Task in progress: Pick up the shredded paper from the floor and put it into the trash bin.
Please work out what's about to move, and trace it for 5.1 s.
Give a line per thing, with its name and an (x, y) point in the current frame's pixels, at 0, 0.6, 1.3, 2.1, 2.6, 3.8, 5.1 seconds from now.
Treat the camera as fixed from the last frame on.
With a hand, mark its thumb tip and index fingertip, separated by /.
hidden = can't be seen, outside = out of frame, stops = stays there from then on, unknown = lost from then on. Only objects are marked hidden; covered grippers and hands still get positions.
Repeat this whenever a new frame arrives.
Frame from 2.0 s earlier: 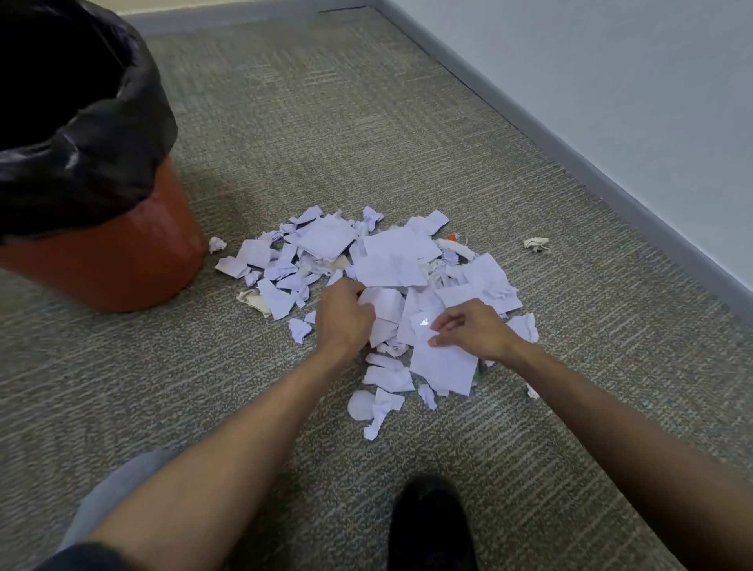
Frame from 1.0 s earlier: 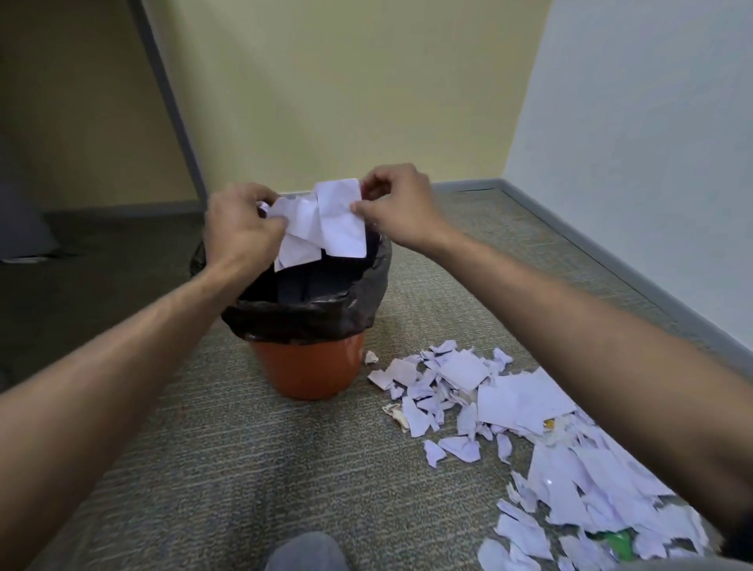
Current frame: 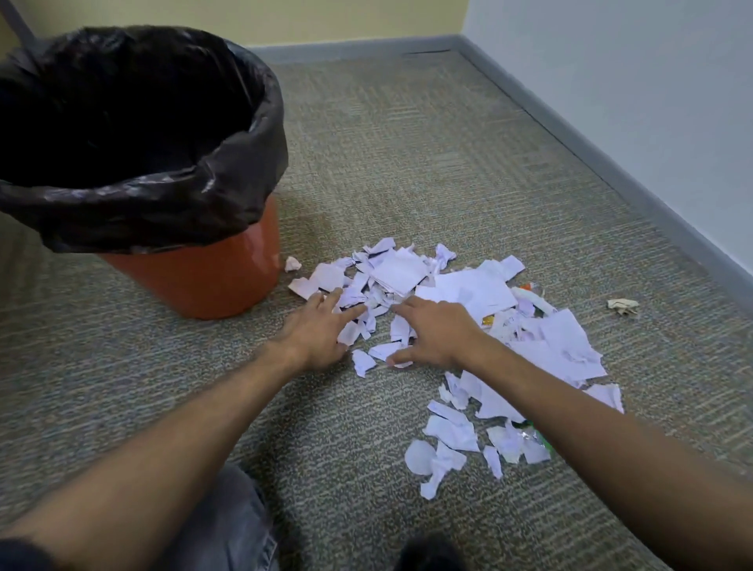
white paper scraps: (349, 332) (353, 327) (169, 35) hidden hidden hidden hidden
bunch of torn white paper: (386, 351) (394, 344) (224, 17) hidden hidden hidden hidden
small white paper scraps: hidden hidden (322, 318) (322, 318) (345, 312) (181, 65) hidden
small crumpled white scraps: (362, 363) (362, 363) (362, 363) (362, 363) (362, 363) (235, 95) hidden
left hand: (343, 341)/(361, 301) (331, 316)/(347, 300) (121, 33)/(139, 5) (296, 254)/(289, 243) (341, 332)/(342, 290) (157, 80)/(163, 79) (352, 322)/(340, 279)
right hand: (386, 359)/(391, 301) (389, 346)/(390, 335) (237, 52)/(259, 55) (339, 210)/(341, 201) (356, 375)/(360, 310) (239, 117)/(232, 95) (357, 331)/(351, 267)

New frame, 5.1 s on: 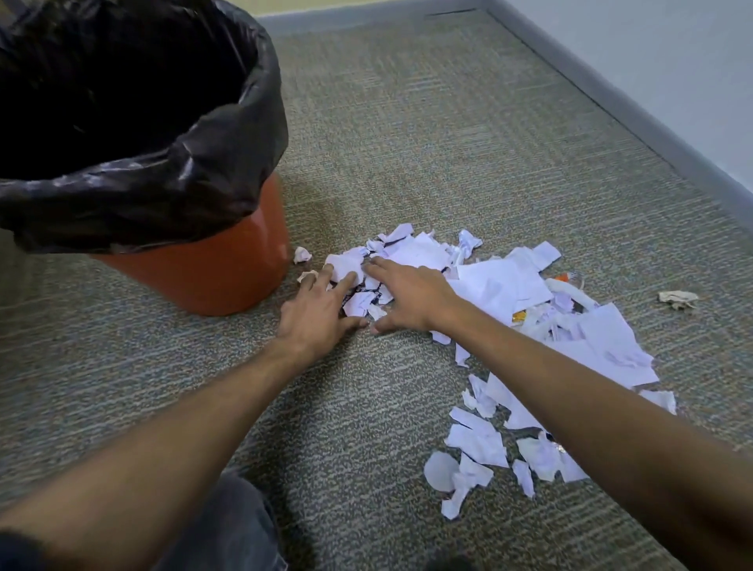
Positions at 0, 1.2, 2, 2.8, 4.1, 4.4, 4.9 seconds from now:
small white paper scraps: (358, 304) (276, 144) hidden hidden hidden hidden hidden
paper scraps with black printed wrapper: (379, 301) (337, 119) hidden hidden hidden hidden hidden
flat white paper scrap: (345, 266) (345, 266) (345, 266) (345, 266) (116, 23) hidden hidden
crumpled cream paper scrap: hidden (409, 304) (409, 304) (409, 304) outside hidden hidden
small crumpled paper bits: (302, 254) (302, 254) (302, 254) (302, 254) (302, 254) (302, 254) (321, 256)
left hand: (366, 320)/(352, 272) (307, 134)/(305, 120) (182, 101)/(181, 88) (340, 294)/(363, 248) outside (69, 101)/(68, 54) (335, 243)/(325, 228)
right hand: (372, 330)/(364, 259) (382, 142)/(382, 142) (305, 106)/(297, 105) (415, 305)/(387, 271) outside (97, 1)/outside (380, 219)/(377, 199)

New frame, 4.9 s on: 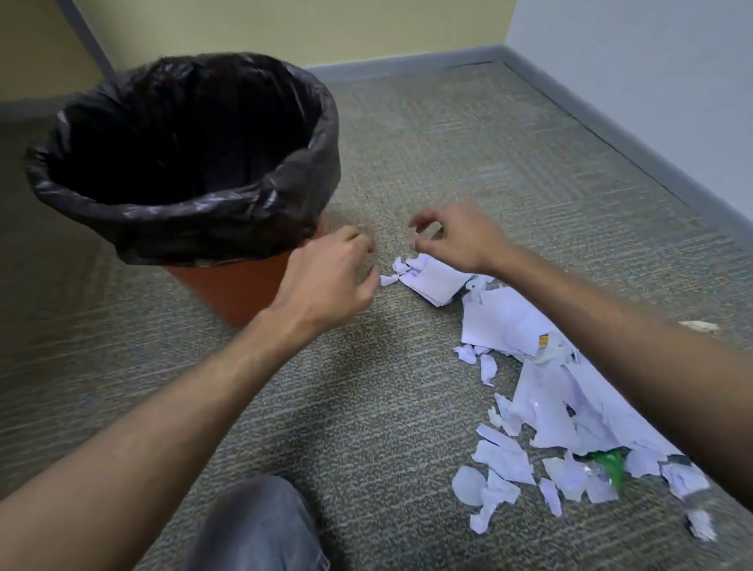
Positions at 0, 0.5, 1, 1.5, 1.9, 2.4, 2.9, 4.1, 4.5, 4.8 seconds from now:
small crumpled paper bits: (353, 278) (370, 279) (385, 281) (409, 221) (287, 59) hidden hidden hidden hidden hidden
bunch of crumpled white paper: (411, 264) (413, 263) (395, 265) (427, 201) (321, 50) hidden hidden hidden hidden hidden
folded white paper square: (435, 280) (435, 280) (435, 280) (435, 280) (435, 280) (435, 280) (435, 280) (468, 175) outside (175, 157)
bunch of large white paper pieces: (493, 320) (493, 320) (493, 320) (493, 320) (493, 320) (493, 320) (484, 323) (518, 217) (293, 52) (229, 107)
left hand: (380, 263)/(370, 251) (385, 286)/(356, 255) (386, 279)/(380, 279) (401, 222)/(394, 235) (280, 41)/(259, 83) (274, 141)/(270, 112) (427, 318)/(414, 286) (423, 192)/(412, 206) (161, 13)/(139, 45) (169, 84)/(149, 86)
right hand: (415, 244)/(412, 227) (401, 268)/(420, 246) (391, 266)/(389, 257) (410, 193)/(414, 183) (293, 22)/(305, 10) (306, 101)/(305, 113) (466, 349)/(481, 306) (504, 201)/(505, 203) (299, 37)/(314, 34) (228, 40)/(254, 81)

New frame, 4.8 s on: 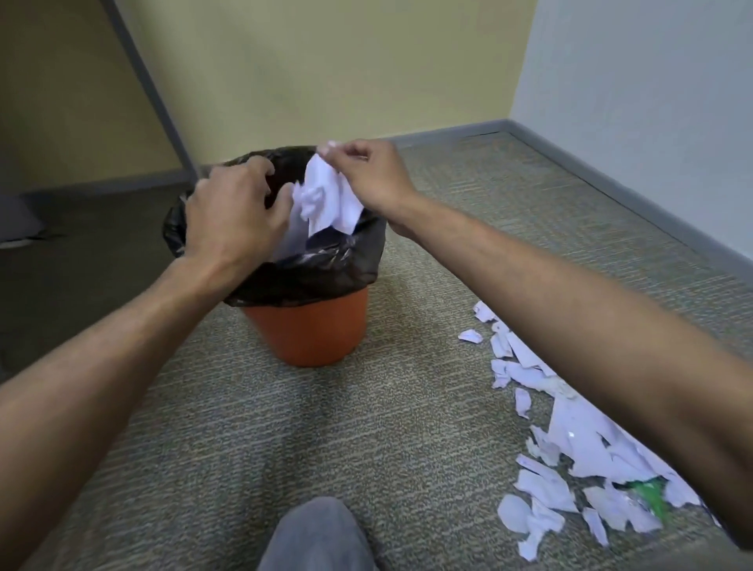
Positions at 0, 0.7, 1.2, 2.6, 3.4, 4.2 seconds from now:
round white paper scrap: (514, 513) (514, 513) (528, 514) (348, 204) hidden hidden
bunch of torn white paper: (545, 484) (545, 484) (544, 479) (390, 171) hidden hidden
small torn white scrap: hidden (554, 510) (554, 510) (554, 510) (554, 510) (555, 489)
left hand: (286, 181)/(268, 181) (541, 449)/(523, 400) (546, 527)/(518, 468) (355, 170)/(344, 185) (449, 330)/(446, 316) (544, 486)/(547, 475)
right hand: (322, 149)/(333, 172) (560, 414)/(558, 393) (545, 500)/(524, 425) (380, 183)/(381, 175) (500, 298)/(492, 289) (597, 534)/(593, 466)

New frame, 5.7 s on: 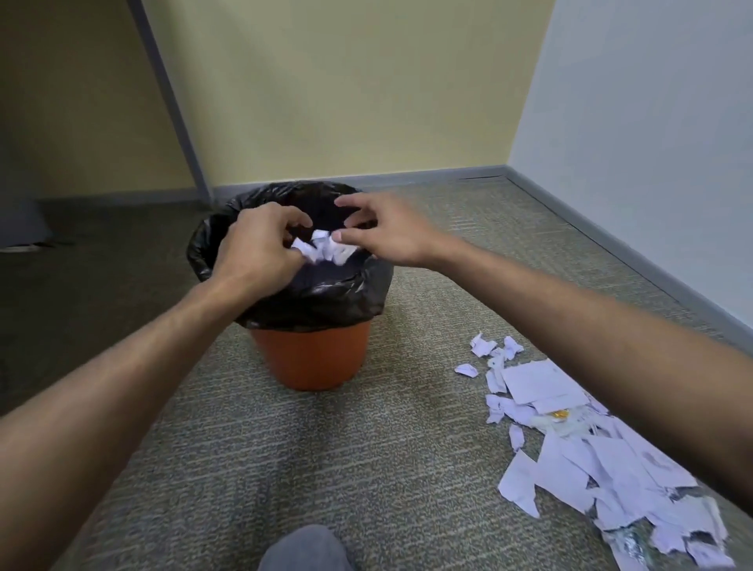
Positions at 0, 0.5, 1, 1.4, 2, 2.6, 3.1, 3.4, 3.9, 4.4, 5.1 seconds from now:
bunch of small white scraps: hidden outside outside (547, 570) (534, 476) (533, 509) (499, 404) (441, 275) (307, 249) hidden hidden
bunch of white paper pieces: hidden (633, 556) (633, 556) (628, 558) (645, 515) (613, 506) (573, 426) (485, 289) (341, 245) hidden hidden
green wrapper with paper scrap: (641, 541) (641, 541) (641, 541) (620, 536) (632, 507) (585, 532) (585, 532) (585, 532) (585, 532) (585, 532) (583, 524)
left hand: (305, 248)/(313, 225) (468, 408)/(460, 388) outside outside (531, 494)/(529, 453) (525, 474)/(533, 466) (485, 405)/(495, 405) (420, 290)/(432, 283) (303, 231)/(306, 218) (451, 377)/(451, 366) (497, 515)/(496, 494)
right hand: (332, 234)/(333, 202) (499, 373)/(493, 352) (642, 554)/(639, 520) (621, 559)/(624, 523) (627, 520)/(639, 496) (601, 513)/(602, 495) (577, 426)/(572, 423) (489, 292)/(484, 293) (330, 230)/(330, 195) (513, 381)/(509, 357) (582, 541)/(596, 517)

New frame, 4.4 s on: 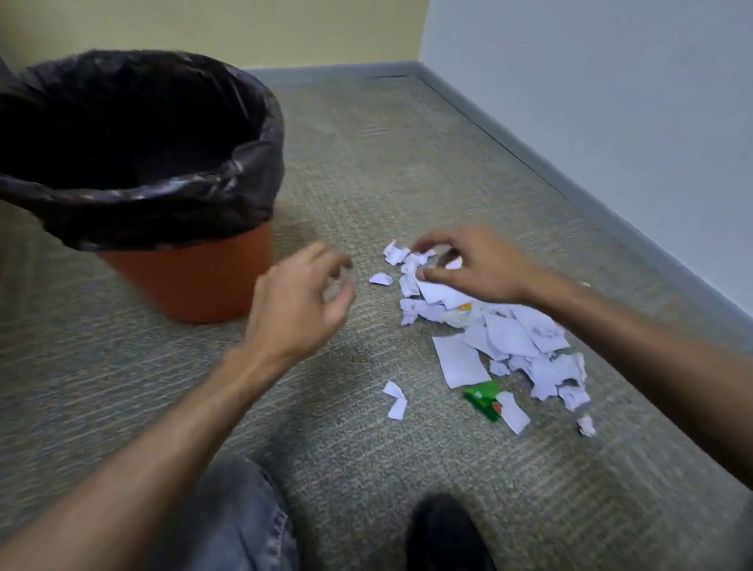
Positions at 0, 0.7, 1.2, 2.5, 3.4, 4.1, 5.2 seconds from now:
bent white paper strip: (395, 400) (390, 399) (393, 368) hidden hidden hidden hidden
green wrapper with paper scrap: (482, 398) (483, 393) (465, 366) hidden hidden hidden hidden
white paper sheet: (459, 360) (459, 360) (459, 360) (459, 360) (463, 358) (441, 302) (133, 168)
bunch of large white paper pieces: (509, 334) (509, 334) (509, 334) (509, 334) (497, 337) (505, 290) (188, 146)
left hand: (351, 277)/(350, 266) (411, 402)/(410, 385) (416, 369)/(414, 360) (289, 195)/(279, 192) (471, 362)/(432, 322) (446, 312)/(432, 289) (118, 71)/(91, 41)
right hand: (417, 275)/(413, 253) (481, 406)/(494, 385) (465, 382)/(477, 382) (353, 177)/(345, 171) (485, 356)/(503, 317) (513, 289)/(511, 300) (199, 50)/(203, 60)

